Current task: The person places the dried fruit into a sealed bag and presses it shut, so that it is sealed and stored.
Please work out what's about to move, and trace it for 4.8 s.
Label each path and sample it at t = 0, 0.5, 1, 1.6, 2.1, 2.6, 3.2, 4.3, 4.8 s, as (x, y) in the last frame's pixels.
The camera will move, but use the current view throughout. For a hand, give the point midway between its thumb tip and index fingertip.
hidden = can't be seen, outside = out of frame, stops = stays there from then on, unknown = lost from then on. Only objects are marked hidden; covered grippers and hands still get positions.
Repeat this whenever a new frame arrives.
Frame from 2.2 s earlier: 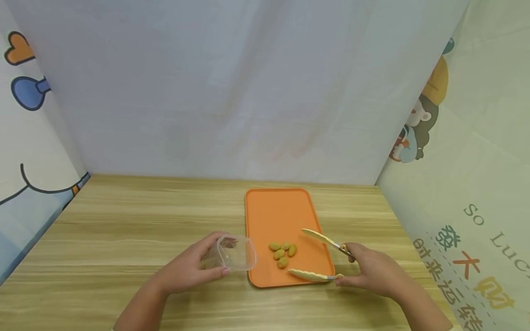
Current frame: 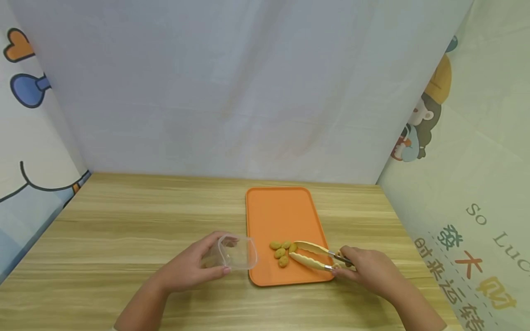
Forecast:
yellow-tipped metal tongs: (324, 258) (323, 258) (322, 257) (328, 261) (329, 262) (331, 265) (331, 267) (329, 271) (328, 273)
clear plastic container: (234, 253) (233, 252) (233, 253) (238, 263) (239, 264) (243, 271) stops
yellow-brown dried fruit piece: (293, 247) (292, 247) (291, 246) (294, 250) (295, 250) (296, 254) (295, 257) (290, 262) (288, 263)
left hand: (232, 248) (231, 248) (232, 249) (237, 258) (238, 259) (241, 265) (244, 268) stops
right hand: (331, 262) (331, 261) (332, 262) (338, 266) (339, 266) (343, 270) (344, 272) (341, 276) (339, 277)

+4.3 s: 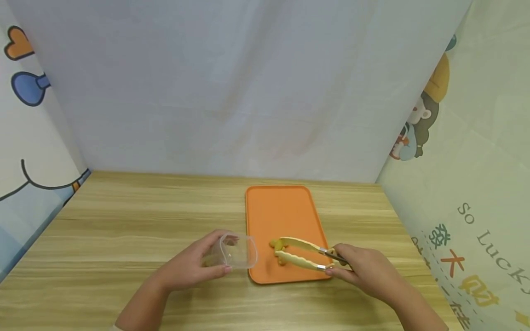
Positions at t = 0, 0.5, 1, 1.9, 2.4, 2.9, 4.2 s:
yellow-tipped metal tongs: (314, 257) (312, 257) (309, 257) (305, 257) (300, 255) (297, 255) (288, 253)
yellow-brown dried fruit piece: (278, 246) (276, 246) (272, 247) (265, 248) (260, 247) (255, 247) (237, 259)
right hand: (325, 261) (323, 262) (321, 262) (316, 261) (310, 258) (307, 258) (297, 255)

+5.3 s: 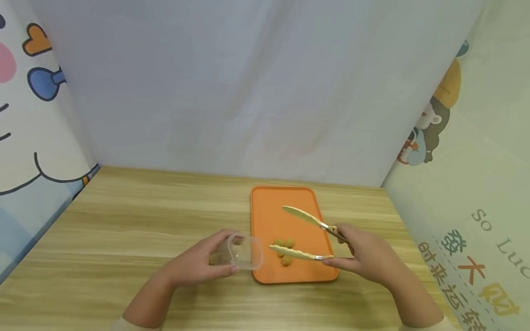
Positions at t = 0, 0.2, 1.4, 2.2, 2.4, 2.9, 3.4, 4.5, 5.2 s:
yellow-tipped metal tongs: (314, 238) (317, 240) (327, 257) (327, 259) (325, 258) (324, 262) (323, 265) (324, 274) (327, 273)
clear plastic container: (240, 252) (239, 252) (235, 253) (234, 255) (234, 255) (234, 255) (235, 255) (238, 268) (239, 268)
yellow-brown dried fruit piece: hidden hidden (230, 255) (231, 255) (230, 254) (231, 253) (230, 253) (234, 265) (235, 266)
left hand: (239, 246) (238, 246) (233, 250) (232, 252) (232, 253) (233, 252) (234, 252) (238, 264) (239, 266)
right hand: (321, 246) (325, 249) (332, 261) (333, 263) (331, 262) (331, 265) (330, 268) (331, 276) (334, 275)

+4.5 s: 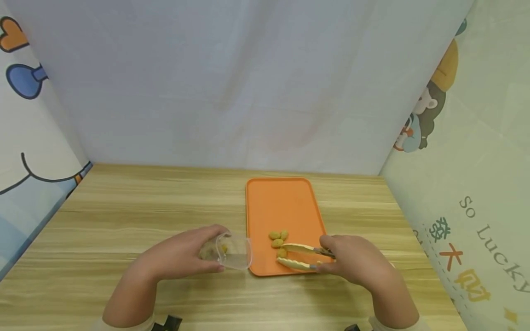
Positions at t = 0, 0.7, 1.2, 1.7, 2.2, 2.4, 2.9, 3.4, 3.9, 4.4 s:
yellow-tipped metal tongs: (311, 257) (313, 256) (313, 252) (310, 247) (307, 246) (306, 247) (300, 250) (293, 252) (286, 254) (274, 250)
yellow-brown dried fruit piece: (282, 253) (283, 251) (282, 245) (277, 238) (273, 237) (270, 238) (263, 242) (255, 245) (248, 249) (237, 246)
right hand: (316, 259) (319, 258) (322, 255) (321, 252) (318, 252) (317, 253) (312, 256) (305, 257) (300, 260) (289, 256)

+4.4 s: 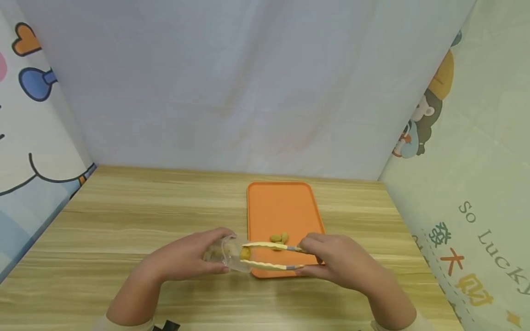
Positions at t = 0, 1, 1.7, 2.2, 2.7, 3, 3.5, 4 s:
yellow-tipped metal tongs: (283, 257) (273, 242) (290, 227) (300, 226) (305, 228) (307, 230) (308, 232) (300, 225)
clear plastic container: (233, 253) (223, 239) (221, 234) (221, 234) (221, 234) (222, 234) (221, 235) (218, 223)
left hand: (233, 249) (224, 235) (222, 229) (222, 229) (222, 228) (222, 229) (222, 229) (219, 219)
right hand: (298, 262) (284, 245) (298, 231) (309, 232) (313, 234) (314, 235) (313, 235) (307, 229)

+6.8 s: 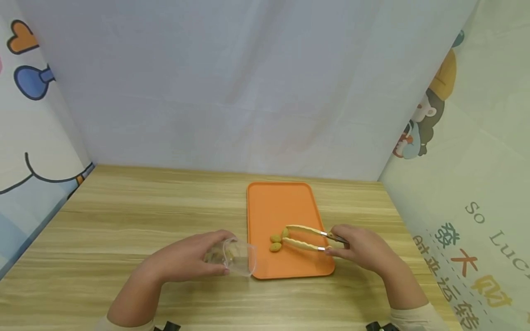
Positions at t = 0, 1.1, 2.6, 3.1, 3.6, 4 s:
yellow-tipped metal tongs: (316, 241) (315, 241) (309, 244) (304, 240) (301, 244) (300, 245)
yellow-brown dried fruit piece: (285, 234) (283, 233) (275, 236) (272, 233) (267, 237) (265, 238)
right hand: (323, 244) (323, 245) (317, 247) (313, 243) (311, 246) (310, 248)

